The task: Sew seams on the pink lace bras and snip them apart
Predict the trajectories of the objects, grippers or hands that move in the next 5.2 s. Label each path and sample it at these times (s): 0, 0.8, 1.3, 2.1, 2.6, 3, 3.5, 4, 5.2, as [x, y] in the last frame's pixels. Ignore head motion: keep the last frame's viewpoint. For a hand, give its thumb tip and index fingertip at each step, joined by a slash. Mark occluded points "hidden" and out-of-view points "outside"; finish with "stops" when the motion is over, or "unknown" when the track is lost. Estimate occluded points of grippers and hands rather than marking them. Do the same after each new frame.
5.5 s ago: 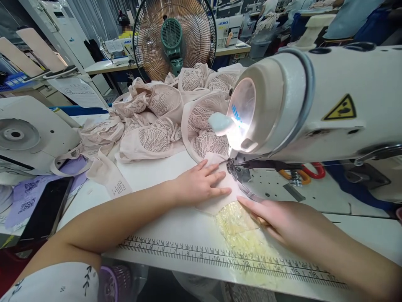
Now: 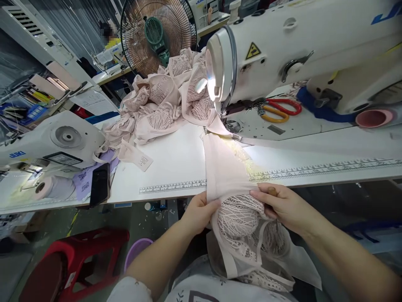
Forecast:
pink lace bra: [237, 222] [250, 226] [243, 230] [248, 223] [236, 202] [231, 203] [231, 203] [228, 205] [232, 213]
left hand: [225, 202]/[227, 196] [246, 203]/[245, 201] [235, 216]/[238, 214] [235, 245]/[242, 214] [221, 215]/[226, 213] [217, 234]/[231, 227] [231, 275]/[268, 285] [236, 273]/[274, 285] [187, 191]/[200, 184]
right hand: [245, 193]/[265, 203] [254, 194]/[269, 205] [254, 201]/[267, 212] [255, 181]/[272, 192] [296, 212]/[291, 219] [258, 253]/[275, 266] [262, 290]/[255, 284] unknown

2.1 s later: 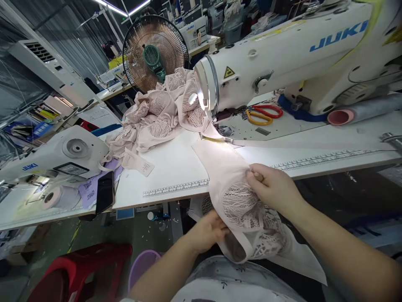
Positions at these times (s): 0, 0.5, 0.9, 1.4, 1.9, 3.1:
pink lace bra: [244, 214] [233, 197] [229, 199] [229, 200] [225, 200] [230, 208]
left hand: [232, 233]/[239, 208] [219, 208]/[225, 209] [216, 225]/[230, 221] [229, 257]/[266, 270] [233, 254]/[272, 271] [188, 188]/[200, 183]
right hand: [246, 176]/[262, 184] [282, 199]/[282, 208] [256, 242]/[275, 257] [262, 278]/[257, 275] unknown

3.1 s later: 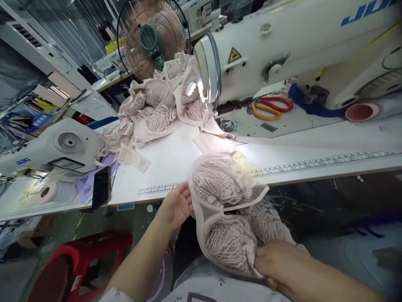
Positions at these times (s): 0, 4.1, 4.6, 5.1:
pink lace bra: [226, 210] [236, 183] [232, 179] [218, 172]
left hand: [182, 189]/[196, 182] [211, 131]/[208, 134] [207, 132]/[203, 132] [185, 126]/[193, 127]

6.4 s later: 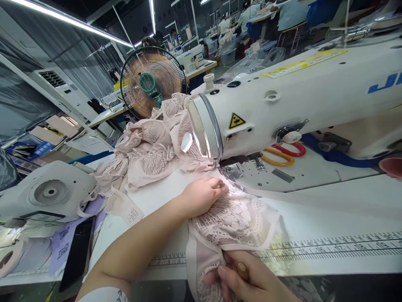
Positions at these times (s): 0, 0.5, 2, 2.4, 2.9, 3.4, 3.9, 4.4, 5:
pink lace bra: [226, 235] [221, 225] [213, 220] [208, 233] [211, 242] [209, 239] [201, 223] [192, 212] [193, 213]
wooden-handled awl: [242, 270] [234, 257] [223, 232] [248, 236] [279, 240] [287, 249] [273, 235] [264, 229] [255, 222]
left hand: [221, 194]/[226, 189] [220, 190]/[224, 185] [215, 201]/[212, 186] [199, 202]/[210, 202] [237, 213]/[227, 194] [234, 218]/[234, 201] [221, 199]/[222, 184] [211, 188]/[214, 175] [224, 205]/[228, 195]
right hand: [215, 261]/[213, 275] [208, 252]/[208, 256] [201, 224]/[197, 222] [272, 238]/[253, 225] [283, 227]/[248, 219] [288, 234]/[249, 219] [275, 221]/[242, 209] [258, 211]/[232, 203] [257, 211]/[233, 203]

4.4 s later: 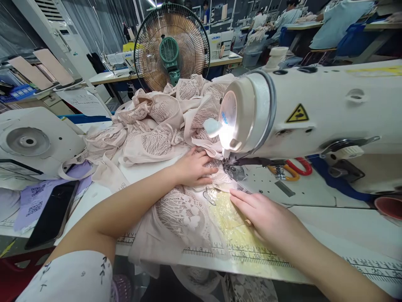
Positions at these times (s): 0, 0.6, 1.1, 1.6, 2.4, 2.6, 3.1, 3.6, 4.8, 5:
pink lace bra: [185, 200] [187, 200] [184, 197] [182, 191] [174, 199] [191, 207] [214, 206] [209, 210] [212, 205] [210, 203]
wooden-handled awl: [256, 230] [249, 222] [251, 223] [252, 225] outside [266, 290] [246, 228] [241, 229] [241, 210] [238, 205]
left hand: [211, 181]/[216, 170] [223, 201]/[227, 192] [219, 191]/[225, 184] [209, 177]/[222, 175] [198, 206]/[196, 211] [228, 185]/[215, 185] [221, 194]/[212, 185] [220, 211]/[207, 200] [231, 196]/[218, 184] [228, 191]/[218, 177]
right hand: [255, 213]/[230, 200] [254, 213]/[230, 201] [255, 214]/[231, 198] [256, 216]/[231, 199] [272, 280]/[242, 262] [243, 263]/[234, 224] [243, 219]/[232, 211] [246, 226]/[228, 201] [244, 208]/[231, 200] [238, 202]/[228, 196]

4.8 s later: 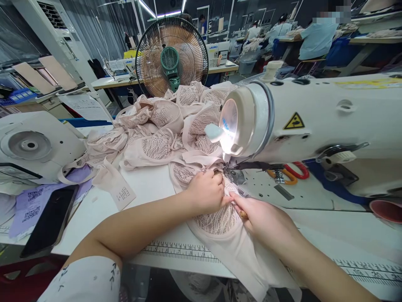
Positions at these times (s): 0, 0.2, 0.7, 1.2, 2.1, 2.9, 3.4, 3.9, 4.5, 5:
pink lace bra: [214, 210] [212, 208] [218, 203] [214, 190] [209, 173] [212, 168] [209, 165] [206, 158] [203, 152] [201, 162]
wooden-handled awl: [243, 215] [240, 209] [265, 238] [251, 219] hidden [252, 238] hidden hidden hidden [253, 247]
left hand: [232, 201]/[219, 189] [229, 195]/[219, 181] [230, 223]/[223, 194] [213, 210]/[214, 181] [215, 187]/[220, 185] [211, 173]/[216, 171] [231, 207]/[228, 189] [222, 204]/[218, 176] [213, 180]/[214, 162] [229, 220]/[231, 208]
right hand: [246, 213]/[232, 204] [240, 207]/[229, 200] [265, 232]/[240, 212] [255, 217]/[233, 202] [244, 208]/[226, 181] [247, 225]/[237, 217] [268, 257]/[247, 241] [267, 252]/[242, 232] [253, 224]/[232, 209] [260, 233]/[234, 212]

